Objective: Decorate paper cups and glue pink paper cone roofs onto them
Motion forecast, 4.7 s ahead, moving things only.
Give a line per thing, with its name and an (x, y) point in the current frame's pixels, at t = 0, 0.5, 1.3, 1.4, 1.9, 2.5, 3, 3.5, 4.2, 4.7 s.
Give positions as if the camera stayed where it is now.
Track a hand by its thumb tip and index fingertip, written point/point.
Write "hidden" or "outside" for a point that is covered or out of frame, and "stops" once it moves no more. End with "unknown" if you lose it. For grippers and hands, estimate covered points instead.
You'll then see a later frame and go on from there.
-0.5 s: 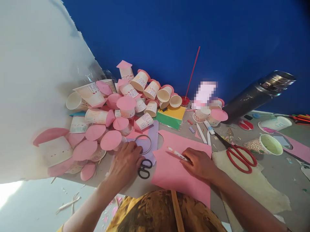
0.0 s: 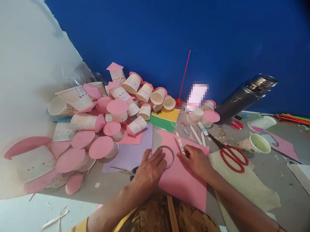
metal ring: (165, 157) (176, 149) (173, 146) (172, 146) (170, 143) (172, 141) (172, 141) (170, 144) stops
white marker with pink tip: (180, 144) (186, 143) (185, 143) (185, 143) (184, 143) (184, 143) (184, 143) (192, 133) (163, 128) (165, 128)
left hand: (160, 165)/(163, 167) (169, 158)/(171, 161) (172, 164)/(176, 164) (172, 165)/(176, 164) (170, 162)/(176, 160) (169, 155)/(174, 157) (168, 154)/(174, 156) (166, 154)/(171, 158) (169, 157)/(170, 160) (168, 156)/(169, 161)
right hand: (180, 152)/(189, 157) (183, 153)/(191, 159) (182, 154)/(189, 160) (183, 154)/(188, 160) (182, 156)/(191, 161) (181, 155)/(190, 160) (183, 152)/(185, 152) (188, 138)/(185, 131) (160, 126)/(163, 133) (163, 125)/(166, 131)

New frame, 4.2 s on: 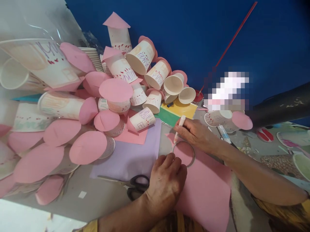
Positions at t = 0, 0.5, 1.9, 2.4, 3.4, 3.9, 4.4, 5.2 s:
white marker with pink tip: (179, 130) (180, 130) (223, 192) (214, 198) (228, 167) (162, 174) (159, 165) (256, 168)
left hand: (180, 169)/(182, 173) (180, 168)/(180, 175) (178, 165)/(181, 171) (180, 167)/(182, 171) (171, 185)/(182, 167) (179, 203)/(188, 193) (178, 196)/(185, 184) (170, 177)/(177, 171)
right hand: (175, 126)/(178, 136) (178, 125)/(180, 133) (210, 183)/(204, 178) (202, 189)/(197, 185) (216, 159)/(208, 160) (163, 173)/(169, 173) (159, 165)/(163, 162) (247, 159)/(235, 156)

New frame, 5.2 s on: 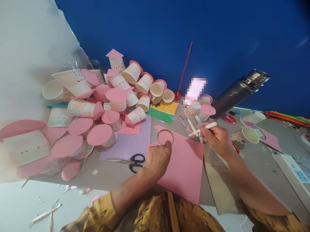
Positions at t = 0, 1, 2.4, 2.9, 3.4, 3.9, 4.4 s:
pink paper sheet: (178, 162) (178, 162) (165, 143) (151, 127) (134, 107) (128, 111) (152, 105)
black-handled scissors: (128, 161) (128, 161) (128, 161) (128, 161) (128, 162) (152, 163) (205, 145)
metal ring: (165, 137) (129, 142) stops
white marker with pink tip: (202, 130) (176, 119) (175, 117) (175, 117) (175, 117) (175, 117) hidden
left hand: (159, 153)/(164, 150) (151, 148)/(150, 149) (153, 126)/(148, 131) unknown
right hand: (201, 127)/(198, 129) (180, 126)/(174, 120) (215, 135)/(213, 138) (190, 139)/(190, 142) (132, 170)/(138, 160) (161, 169)/(161, 167) (202, 159)/(192, 159)

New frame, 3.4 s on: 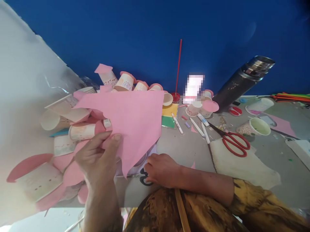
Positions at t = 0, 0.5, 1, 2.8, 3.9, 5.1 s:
pink paper sheet: (133, 126) (127, 133) (151, 124) (165, 121) (163, 121) (166, 123)
black-handled scissors: (139, 175) (162, 174) (214, 151) (226, 132) (188, 154) (187, 153)
left hand: (117, 135)/(110, 134) (105, 137)/(103, 136) (124, 125)/(125, 127) (154, 132)/(155, 126) (160, 131)/(165, 128) (166, 134)/(164, 131)
right hand: (144, 183)/(149, 171) (172, 177)/(173, 175) (213, 168)/(202, 164) (226, 137)/(210, 138) (187, 160)/(183, 170) (186, 158)/(184, 172)

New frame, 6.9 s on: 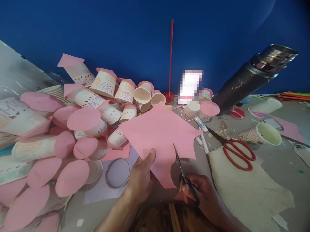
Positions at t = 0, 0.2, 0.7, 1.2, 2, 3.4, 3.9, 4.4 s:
pink paper sheet: (161, 139) (162, 139) (164, 145) (166, 147) (172, 149) (175, 153) (178, 157) (176, 159)
black-handled scissors: (182, 173) (182, 173) (183, 175) (184, 176) (186, 179) (190, 184) (192, 186) (195, 190)
left hand: (154, 147)/(156, 142) (156, 148)/(157, 143) (160, 152)/(161, 145) (162, 153)/(163, 146) (163, 157)/(165, 149) (164, 163)/(166, 157) (165, 167)/(167, 159) (167, 168)/(169, 164)
right hand: (177, 185)/(183, 197) (178, 185)/(184, 199) (180, 188)/(185, 203) (182, 189)/(186, 205) (186, 195)/(189, 206) (190, 202)/(198, 211) (193, 203)/(199, 212) (199, 207)/(200, 220)

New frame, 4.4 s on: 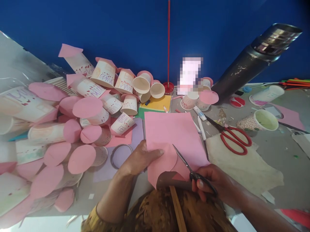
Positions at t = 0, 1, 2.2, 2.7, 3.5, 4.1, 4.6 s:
pink paper sheet: (173, 143) (176, 147) (178, 149) (176, 151) (175, 151) (174, 153) (172, 154)
left hand: (165, 151)/(167, 148) (169, 156)/(171, 152) (166, 151)/(167, 154) (167, 154)/(166, 156) (167, 155)/(165, 159) (165, 150)/(163, 160) (163, 152)/(154, 164)
right hand: (192, 181)/(194, 194) (193, 180)/(197, 191) (194, 185)/(203, 196) (193, 189)/(203, 200) (193, 189)/(202, 198) (193, 190)/(203, 196) (192, 193)/(205, 198)

